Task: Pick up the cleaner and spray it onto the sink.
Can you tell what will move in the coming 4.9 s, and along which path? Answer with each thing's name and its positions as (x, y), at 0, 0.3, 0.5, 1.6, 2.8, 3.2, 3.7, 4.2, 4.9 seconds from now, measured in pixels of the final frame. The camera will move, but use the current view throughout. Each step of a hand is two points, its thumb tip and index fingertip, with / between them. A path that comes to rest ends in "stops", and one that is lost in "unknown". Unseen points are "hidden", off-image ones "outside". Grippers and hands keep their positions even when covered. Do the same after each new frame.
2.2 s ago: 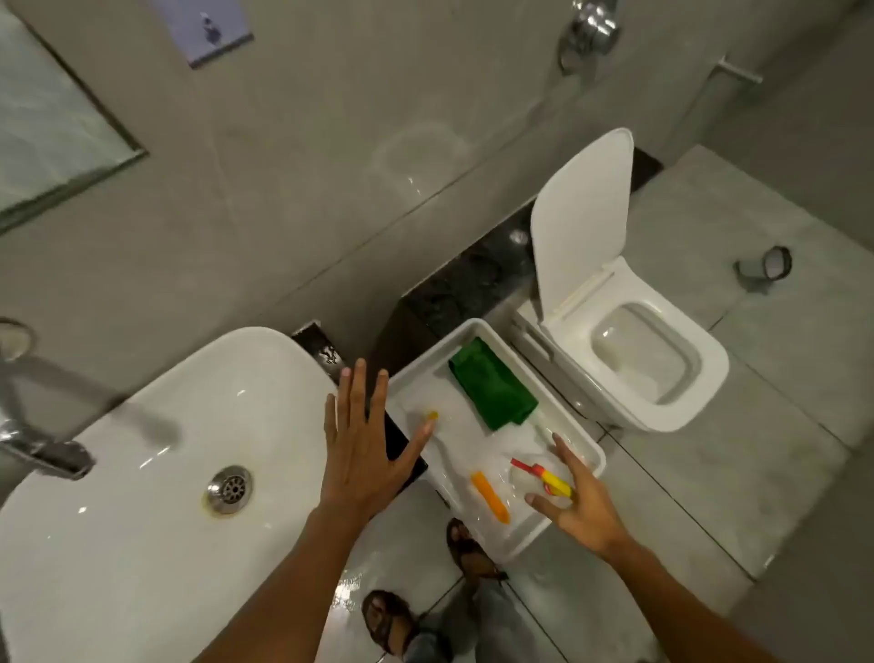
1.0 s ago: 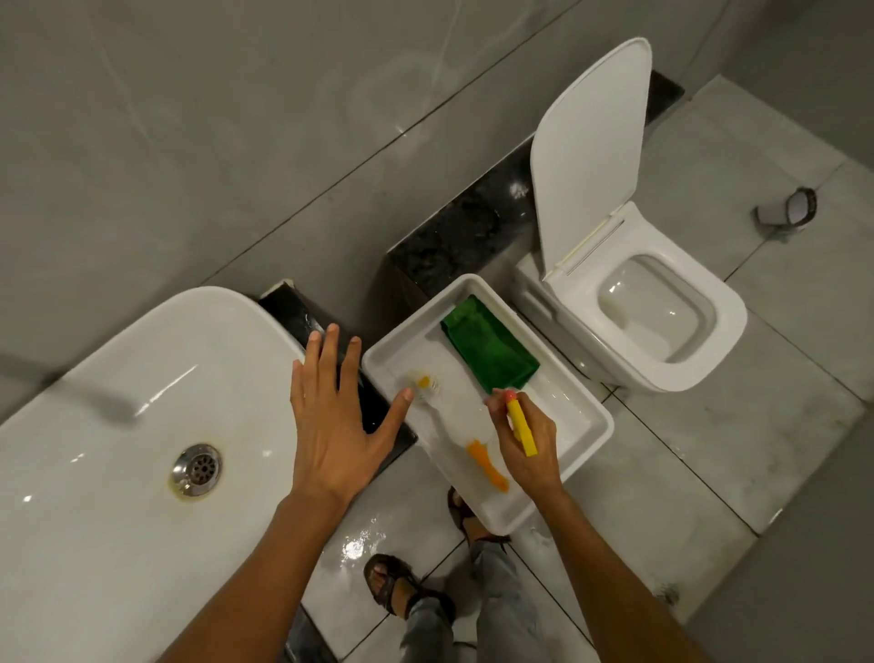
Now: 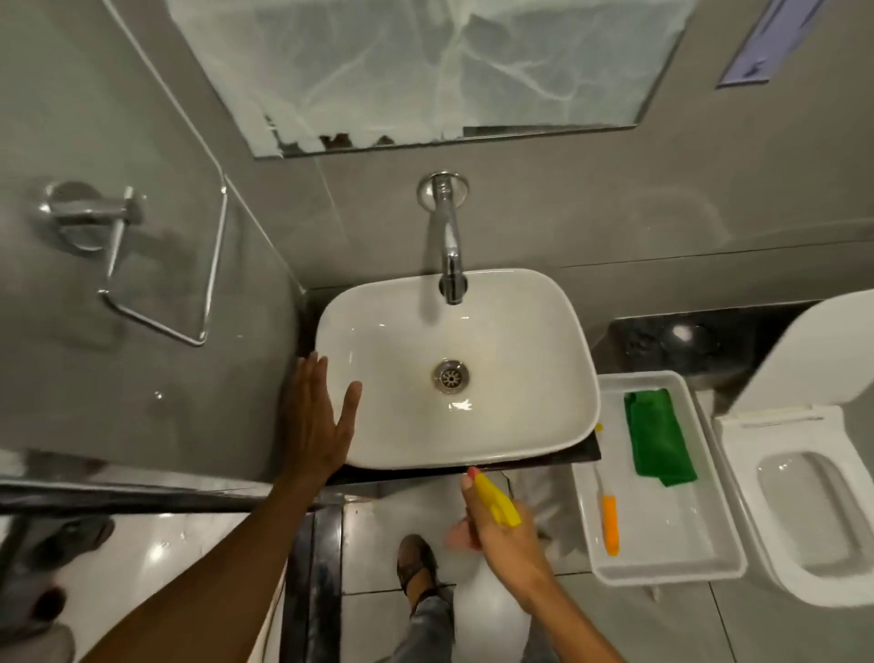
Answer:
spray bottle with yellow and red trigger: (489, 574) (464, 574) (455, 557) (475, 591) (504, 564) (498, 586) (438, 552) (503, 544) (567, 576)
left hand: (354, 384)/(325, 360) (362, 391)/(336, 361) (358, 373)/(336, 346) (368, 382)/(347, 358) (366, 382)/(352, 366) (366, 383)/(351, 368) (368, 382)/(350, 364) (370, 382)/(353, 366) (411, 402)/(388, 379)
right hand: (469, 477)/(454, 514) (456, 468)/(438, 505) (454, 454)/(438, 477) (484, 474)/(468, 517) (533, 456)/(507, 491) (500, 489)/(490, 515) (449, 447)/(433, 460) (534, 440)/(510, 460) (584, 495)/(577, 484)

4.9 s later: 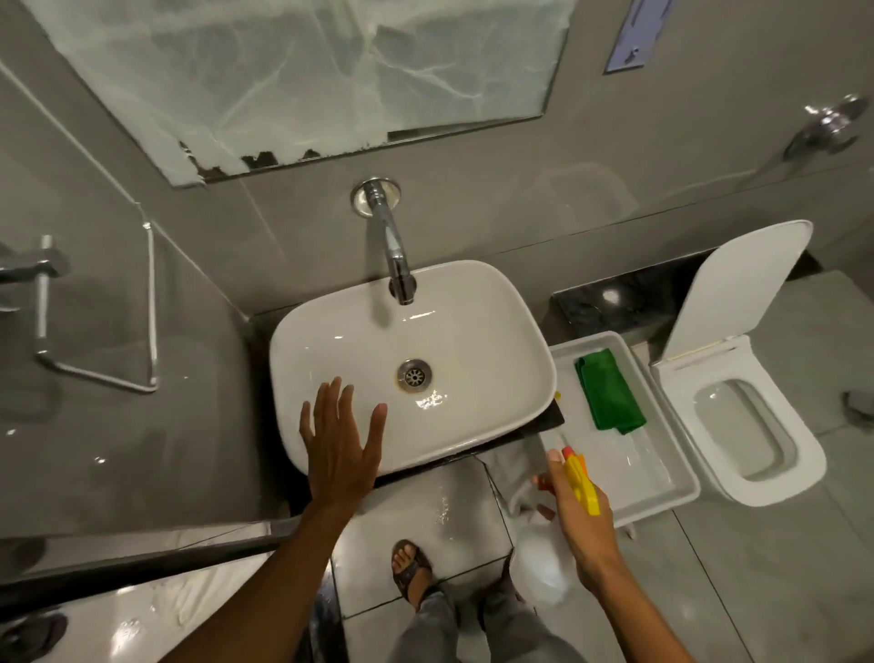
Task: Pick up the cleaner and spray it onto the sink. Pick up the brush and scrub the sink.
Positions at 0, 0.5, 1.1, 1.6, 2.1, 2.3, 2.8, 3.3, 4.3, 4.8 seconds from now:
spray bottle with yellow and red trigger: (554, 533) (658, 486) (654, 447) (649, 458) stops
scrub brush with orange handle: (564, 435) (564, 435) (564, 435) (564, 435) (564, 435) (567, 442) (608, 421) (491, 396) (412, 452) (494, 441)
left hand: (380, 407)/(352, 390) (576, 370)/(543, 333) (598, 377)/(563, 335) (594, 376)/(559, 337) (595, 375)/(559, 338) (597, 373)/(558, 339) (604, 373)/(570, 331) (367, 380)/(319, 359) (331, 382)/(294, 370) (328, 382)/(291, 370)
right hand: (555, 456)/(548, 448) (663, 433)/(640, 439) (642, 420)/(648, 413) (646, 448)/(661, 440) (573, 462)/(589, 454) (573, 453)/(575, 443) (616, 418)/(604, 426) (494, 408)/(490, 419) (416, 446)/(418, 456) (501, 424)/(505, 443)

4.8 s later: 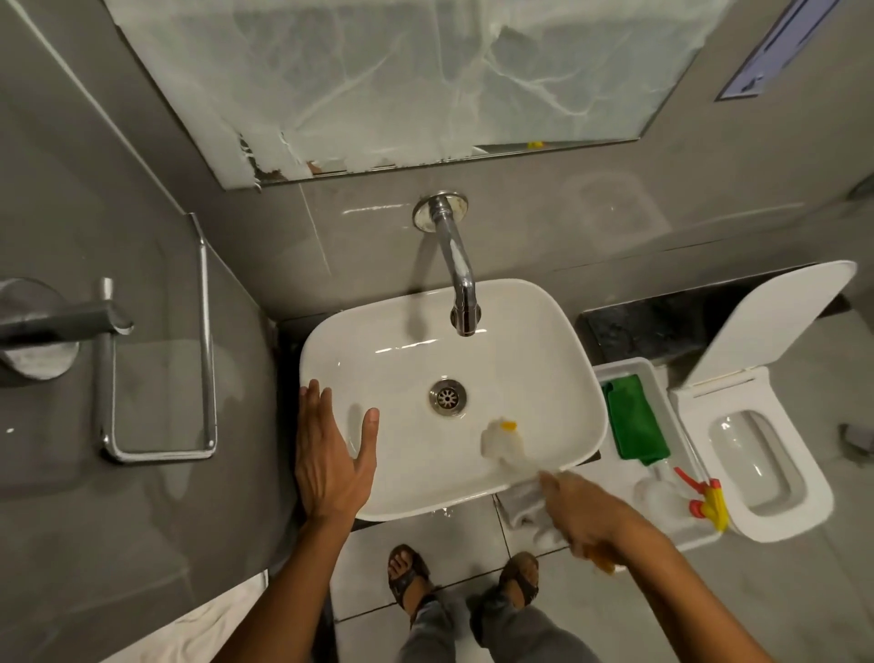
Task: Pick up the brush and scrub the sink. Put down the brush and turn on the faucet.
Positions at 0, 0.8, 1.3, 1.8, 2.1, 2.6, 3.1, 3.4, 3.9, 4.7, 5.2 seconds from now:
scrub brush with orange handle: (544, 485) (554, 463) (421, 414) (539, 499) (410, 454) (536, 485) (411, 406) (551, 416) (598, 490) (653, 497) (602, 461)
left hand: (372, 411)/(325, 389) (368, 412)/(323, 391) (364, 412)/(319, 391) (365, 413)/(323, 391) (361, 413)/(324, 393) (359, 414)/(326, 394) (361, 416)/(327, 393) (367, 415)/(328, 391) (505, 444)/(454, 409) (622, 420)/(608, 373) (625, 419)/(602, 375)
right hand: (558, 472)/(557, 489) (564, 466)/(557, 479) (418, 418)/(435, 423) (545, 500)/(541, 512) (414, 457)/(420, 460) (544, 488)/(541, 486) (418, 419)/(419, 416) (554, 429)/(552, 418) (601, 499)/(599, 527) (657, 512)/(656, 526) (609, 472)/(603, 479)

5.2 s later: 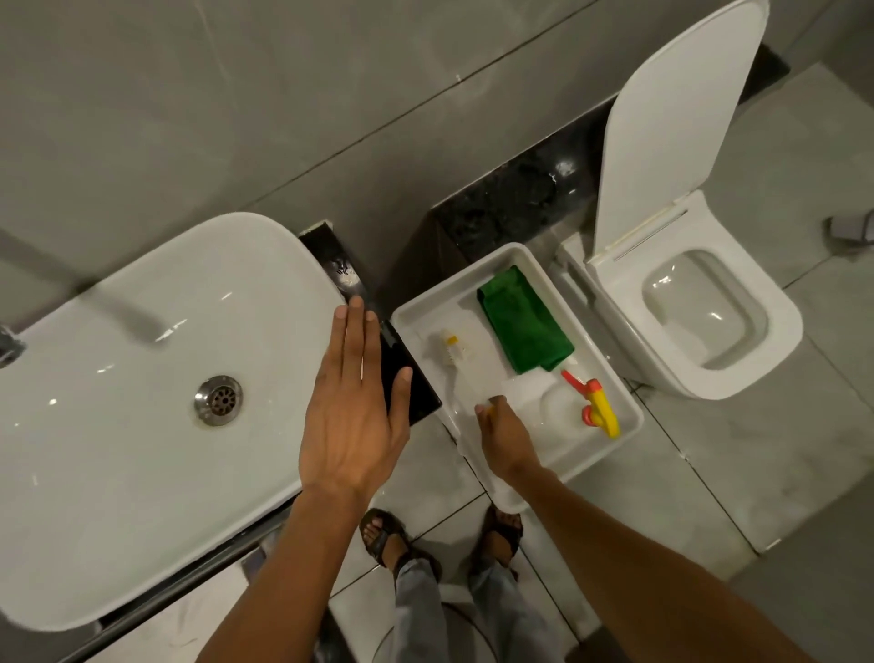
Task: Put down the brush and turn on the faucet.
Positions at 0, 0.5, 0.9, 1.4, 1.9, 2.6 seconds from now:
scrub brush with orange handle: (477, 392) (478, 396) (472, 427) stops
left hand: (404, 365)/(363, 312) (407, 369)/(366, 314) (421, 383)/(366, 314) (206, 427)/(113, 371) (93, 482)/(24, 429) (100, 526)/(47, 477)
right hand: (481, 406)/(483, 413) (490, 420)/(497, 397) (493, 422)/(501, 385) (326, 331)/(333, 281) (207, 363)/(225, 307) outside

